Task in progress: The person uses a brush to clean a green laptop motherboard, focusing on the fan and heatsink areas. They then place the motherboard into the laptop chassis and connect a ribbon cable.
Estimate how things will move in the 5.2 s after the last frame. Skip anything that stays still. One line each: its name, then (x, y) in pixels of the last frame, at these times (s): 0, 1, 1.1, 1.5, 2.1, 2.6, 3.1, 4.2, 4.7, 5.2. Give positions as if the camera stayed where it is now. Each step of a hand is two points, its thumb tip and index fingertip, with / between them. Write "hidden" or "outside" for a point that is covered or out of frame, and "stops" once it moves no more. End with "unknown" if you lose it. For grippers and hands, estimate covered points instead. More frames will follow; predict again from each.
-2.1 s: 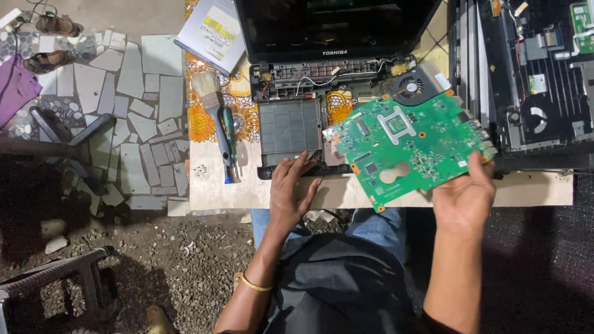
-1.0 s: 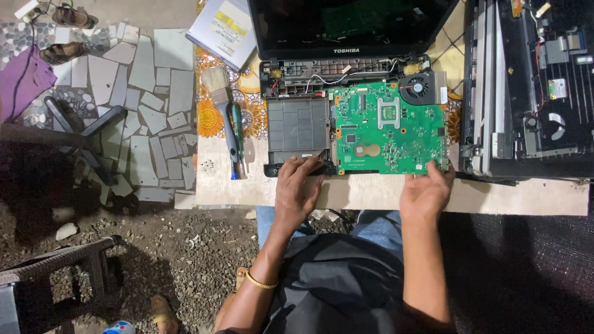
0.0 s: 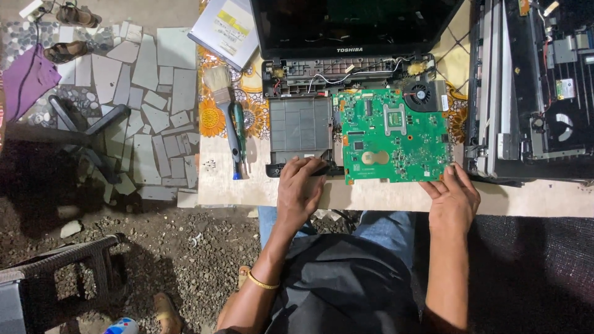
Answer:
green laptop motherboard with fan: (394, 135) (394, 132) (389, 129) (387, 128) (386, 122) stops
left hand: (324, 180)/(322, 159) (324, 179)/(323, 159) (323, 178)/(323, 159) (324, 179)/(324, 160) (324, 179)/(323, 159) (324, 178)/(324, 162) (324, 177)/(326, 162) (322, 169)/(323, 155) (348, 136)/(331, 136) (341, 124)/(333, 129)
right hand: (449, 170)/(450, 164) (449, 170)/(452, 161) (444, 168)/(447, 160) (441, 166)/(442, 159) (440, 152)/(446, 145) (431, 155)/(443, 139) (444, 134)/(451, 124) (391, 107)/(407, 86) (437, 120)/(448, 109) (424, 145)/(459, 134)

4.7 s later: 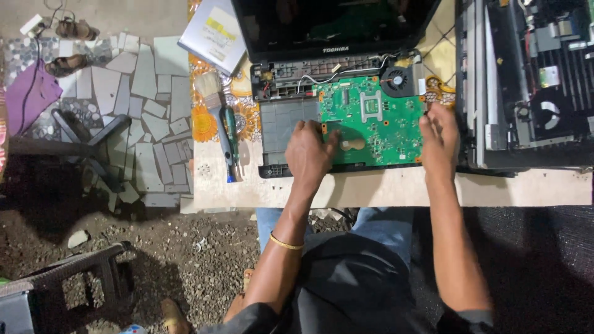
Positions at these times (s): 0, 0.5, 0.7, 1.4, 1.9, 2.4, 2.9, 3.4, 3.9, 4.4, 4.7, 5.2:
thin white cable with connector: (315, 81) (315, 81) (315, 81) (315, 81) (315, 81) (315, 81) (313, 83) (301, 78) (304, 92) (305, 91) (306, 87) (306, 87)
left hand: (336, 135)/(320, 136) (328, 124)/(321, 129) (328, 123)/(311, 115) (330, 113)/(316, 109) (327, 127)/(312, 111) stops
right hand: (424, 115)/(435, 104) (412, 141)/(446, 128) (414, 140)/(444, 127) (405, 141)/(419, 126) (418, 140)/(424, 127) (354, 73)/(356, 71) (315, 85)/(320, 87) (301, 82)/(308, 77) (301, 93)/(305, 94) (303, 79)/(299, 76) (308, 84)/(306, 80) (304, 83)/(310, 80)

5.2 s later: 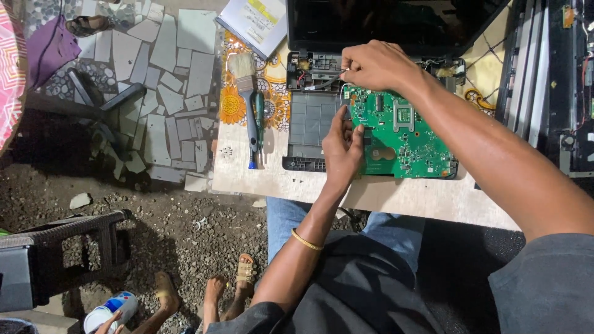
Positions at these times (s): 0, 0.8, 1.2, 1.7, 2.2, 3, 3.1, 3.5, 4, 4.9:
thin white cable with connector: (343, 81) (343, 79) (342, 75) (349, 70) (363, 77) (375, 72) stops
left hand: (359, 126)/(343, 104) (360, 126)/(343, 104) (360, 125)/(343, 104) (356, 123)/(345, 99) (352, 121)/(337, 97) (351, 122)/(338, 97) (352, 122)/(339, 96) (351, 123)/(339, 99) (356, 115)/(345, 91) (364, 116)/(350, 87)
right hand: (342, 77)/(348, 74) (342, 84)/(344, 77) (343, 78)/(340, 66) (346, 61)/(346, 59) (365, 50)/(358, 46) (417, 75)/(412, 72) (420, 71)/(416, 67) (458, 142)/(473, 123) (470, 147)/(478, 128) (466, 146)/(477, 127)

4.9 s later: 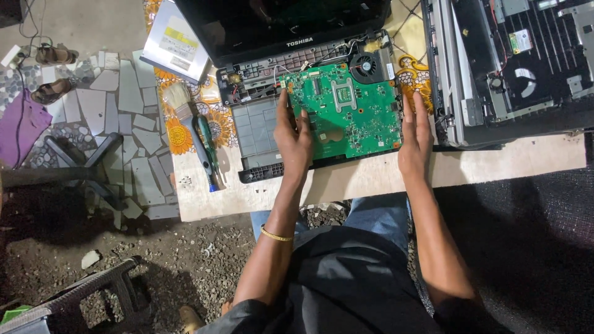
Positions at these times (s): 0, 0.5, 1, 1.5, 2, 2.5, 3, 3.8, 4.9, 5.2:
left hand: (305, 112)/(283, 88) (301, 102)/(284, 81) (303, 106)/(288, 84) (304, 105)/(288, 86) (304, 102)/(287, 81) (293, 106)/(276, 86) (296, 100)/(281, 81) (303, 107)/(286, 88) (278, 99)/(274, 85) (276, 90)/(278, 90)
right hand: (410, 114)/(417, 92) (409, 111)/(407, 90) (413, 113)/(412, 92) (406, 117)/(412, 92) (408, 118)/(412, 93) (410, 119)/(417, 93) (409, 117)/(415, 92) (406, 117)/(414, 93) (396, 118)/(413, 91) (395, 120)/(412, 92)

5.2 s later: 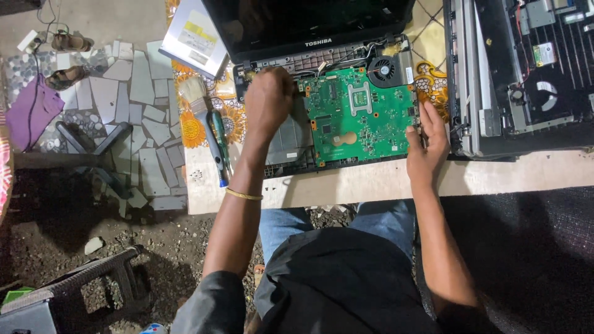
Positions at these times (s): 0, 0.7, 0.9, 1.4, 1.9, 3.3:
thin white cable with connector: (305, 73) (311, 69) (308, 70) (295, 62) (299, 75) (299, 75)
left hand: (289, 89)/(291, 89) (296, 62)/(300, 69) (291, 59)/(297, 64) (269, 49)/(271, 57) (308, 126)/(310, 114) (312, 141)/(313, 115)
right hand: (408, 125)/(426, 99) (409, 125)/(427, 104) (409, 125)/(427, 104) (408, 123)/(425, 102) (323, 107)/(320, 92) (332, 99)/(326, 78)

